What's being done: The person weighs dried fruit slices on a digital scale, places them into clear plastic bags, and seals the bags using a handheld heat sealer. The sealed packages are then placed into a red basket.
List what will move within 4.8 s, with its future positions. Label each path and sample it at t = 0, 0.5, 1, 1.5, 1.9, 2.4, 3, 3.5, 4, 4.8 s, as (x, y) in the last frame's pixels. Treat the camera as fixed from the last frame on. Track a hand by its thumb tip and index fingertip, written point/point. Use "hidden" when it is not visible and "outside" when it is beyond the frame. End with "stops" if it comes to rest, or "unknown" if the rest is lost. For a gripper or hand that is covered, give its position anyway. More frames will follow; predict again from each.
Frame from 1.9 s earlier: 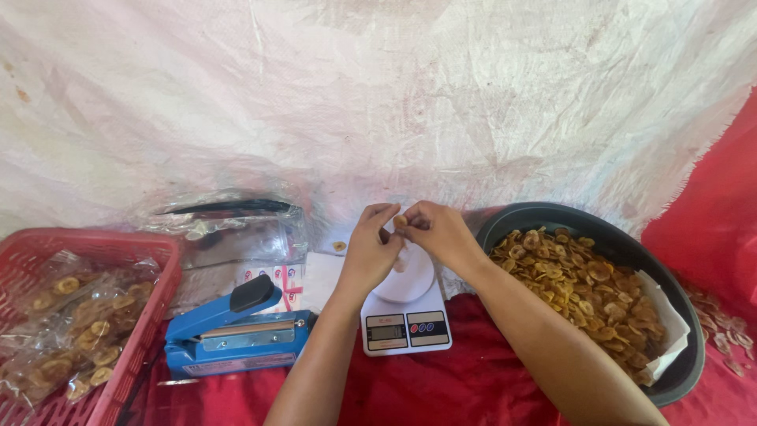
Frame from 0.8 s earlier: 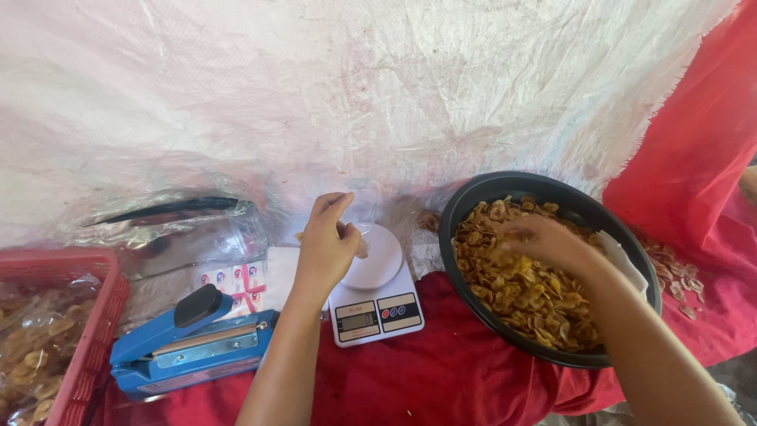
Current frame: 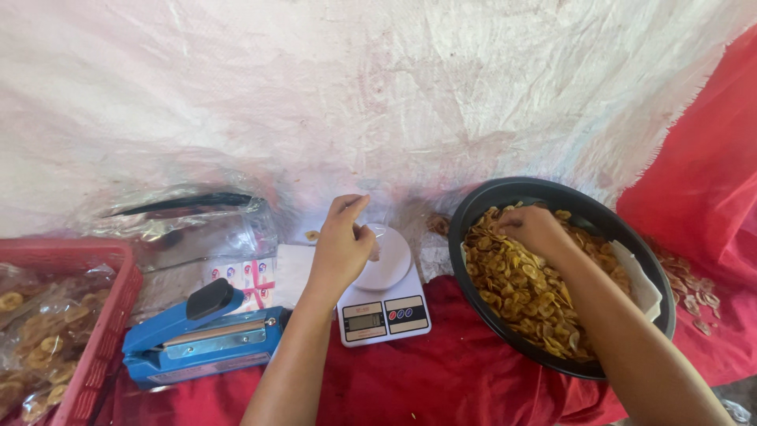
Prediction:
small clear plastic bag: (373, 243) (382, 247) (372, 244) (386, 248) (377, 245) (385, 247) (383, 245) (386, 248) stops
left hand: (365, 229)/(370, 197) (375, 233)/(378, 203) (366, 231)/(369, 201) (378, 236)/(380, 203) (370, 234)/(373, 201) (381, 236)/(382, 203) (381, 235)/(383, 202) (381, 239)/(384, 206) stops
right hand: (500, 231)/(497, 227) (382, 218)/(382, 206) (506, 239)/(510, 238) (417, 206)/(416, 200) (470, 222)/(472, 220) (471, 219)/(468, 212) (482, 237)/(482, 236) (471, 216)/(475, 213) (457, 205)/(450, 198) (471, 233)/(470, 226)

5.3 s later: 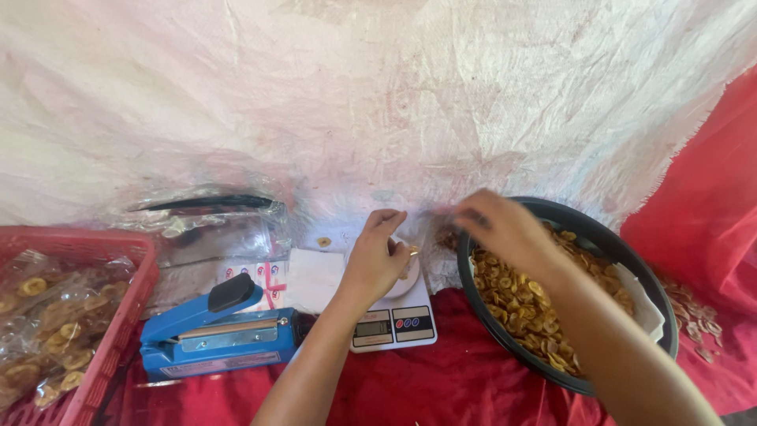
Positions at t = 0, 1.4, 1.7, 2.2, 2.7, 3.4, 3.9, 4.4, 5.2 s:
right hand: (459, 223)/(459, 219) (507, 235)/(511, 232) (425, 226)/(420, 214) (538, 276)/(528, 270) (533, 286)/(518, 277) (435, 226)/(427, 214) (476, 216)/(471, 208) (522, 250)/(519, 246) (527, 238)/(524, 236)

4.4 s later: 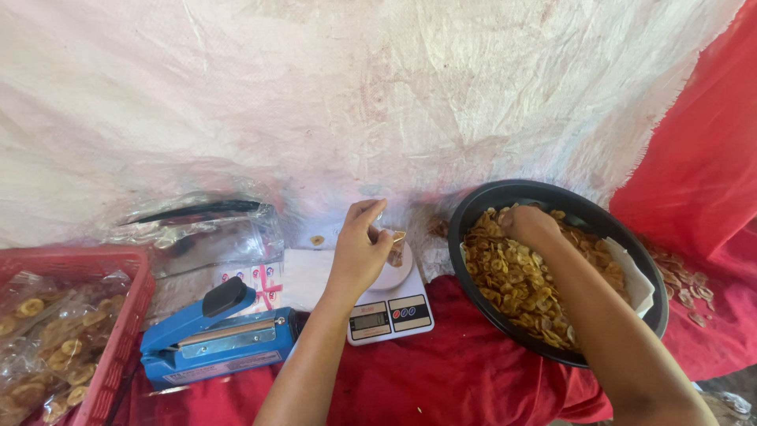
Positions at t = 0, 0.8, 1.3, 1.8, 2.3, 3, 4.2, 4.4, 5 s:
dried banana slice: hidden (502, 217) (439, 200) hidden hidden hidden hidden hidden hidden
left hand: (385, 232)/(386, 201) (387, 233)/(387, 203) (389, 235)/(390, 209) (363, 228)/(367, 204) (375, 236)/(383, 218) (379, 242)/(387, 217) (376, 243)/(384, 215) (374, 242)/(384, 216) (382, 242)/(389, 216)
right hand: (507, 231)/(505, 227) (511, 218)/(508, 217) (447, 198)/(443, 198) (390, 232)/(386, 229) (452, 225)/(442, 217) (521, 251)/(522, 245) (533, 266)/(530, 261) (531, 256)/(525, 253) (465, 217)/(458, 213)

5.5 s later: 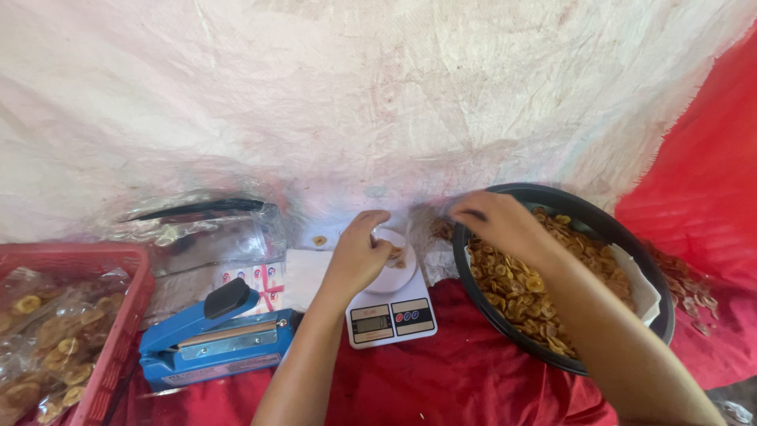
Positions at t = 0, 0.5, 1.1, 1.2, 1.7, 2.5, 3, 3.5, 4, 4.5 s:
small clear plastic bag: (396, 251) (394, 244) (404, 247) (399, 245) (400, 244) (392, 245) (381, 248) stops
left hand: (383, 244)/(387, 216) (380, 239)/(383, 212) (392, 242)/(392, 213) (385, 241)/(387, 213) (384, 239)/(388, 210) (381, 237)/(384, 208) (366, 268)/(364, 254) (367, 290)/(380, 265) (369, 292)/(383, 279) (373, 274)/(389, 258)
right hand: (457, 217)/(451, 209) (526, 253)/(522, 245) (436, 213)/(429, 204) (471, 217)/(466, 213) (539, 276)/(536, 272) (413, 246)/(404, 236) (411, 239)/(396, 238) (442, 252)/(433, 249) (528, 249)/(524, 243) (522, 256)/(513, 243)

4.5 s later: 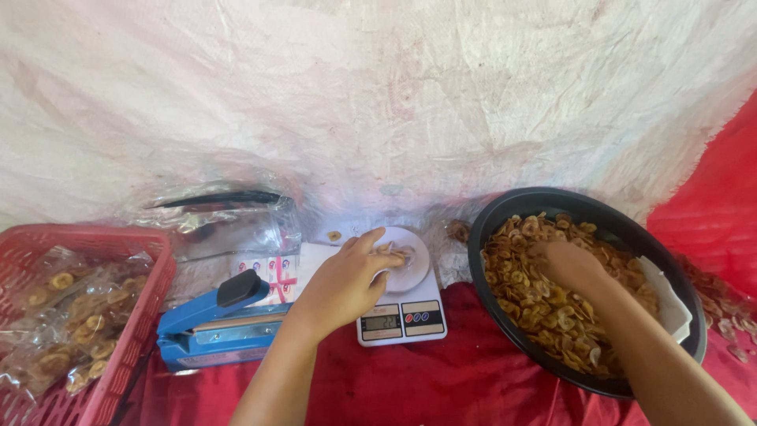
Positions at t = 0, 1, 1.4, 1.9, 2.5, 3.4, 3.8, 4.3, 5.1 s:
small clear plastic bag: (396, 254) (396, 254) (396, 254) (396, 254) (394, 267) (405, 268) (399, 271) stops
left hand: (382, 281)/(399, 265) (380, 284)/(398, 270) (379, 283)/(397, 272) (377, 281)/(395, 269) (374, 278)/(392, 266) (397, 293)/(410, 283) (387, 284)/(400, 278) (381, 295)/(402, 287) (373, 264)/(369, 259)
right hand: (541, 268)/(532, 254) (546, 250)/(546, 247) (527, 241)/(527, 225) (523, 226)/(527, 213) (408, 291)/(406, 285) (508, 283)/(497, 261) (537, 257)/(534, 248) (486, 276)/(480, 262) (422, 257)/(431, 255)

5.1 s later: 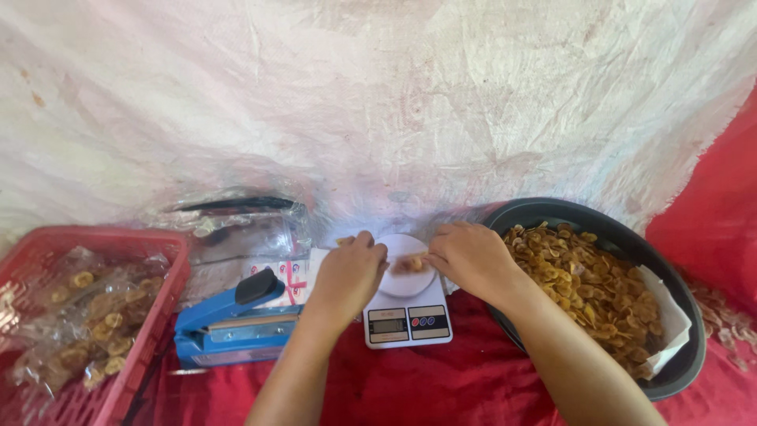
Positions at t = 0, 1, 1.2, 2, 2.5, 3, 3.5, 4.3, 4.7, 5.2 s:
small clear plastic bag: (408, 263) (385, 232) (373, 238) (358, 235) (366, 239) (363, 245) (362, 251) (372, 255) (381, 250) (388, 242)
left hand: (382, 265)/(378, 260) (368, 232)/(373, 229) (350, 234)/(361, 235) (329, 240)/(337, 236) (339, 241)/(347, 234) (349, 242)/(353, 239) (343, 241)/(349, 239) (347, 243)/(353, 243) (350, 241)/(360, 240) (362, 247)/(367, 247)
right hand: (428, 259)/(437, 258) (406, 215)/(396, 212) (403, 217)/(394, 210) (387, 231)/(383, 231) (390, 228)/(386, 227) (379, 232)/(373, 228) (381, 233)/(373, 230) (389, 232)/(377, 233) (402, 223)/(390, 225) (411, 212)/(397, 213)

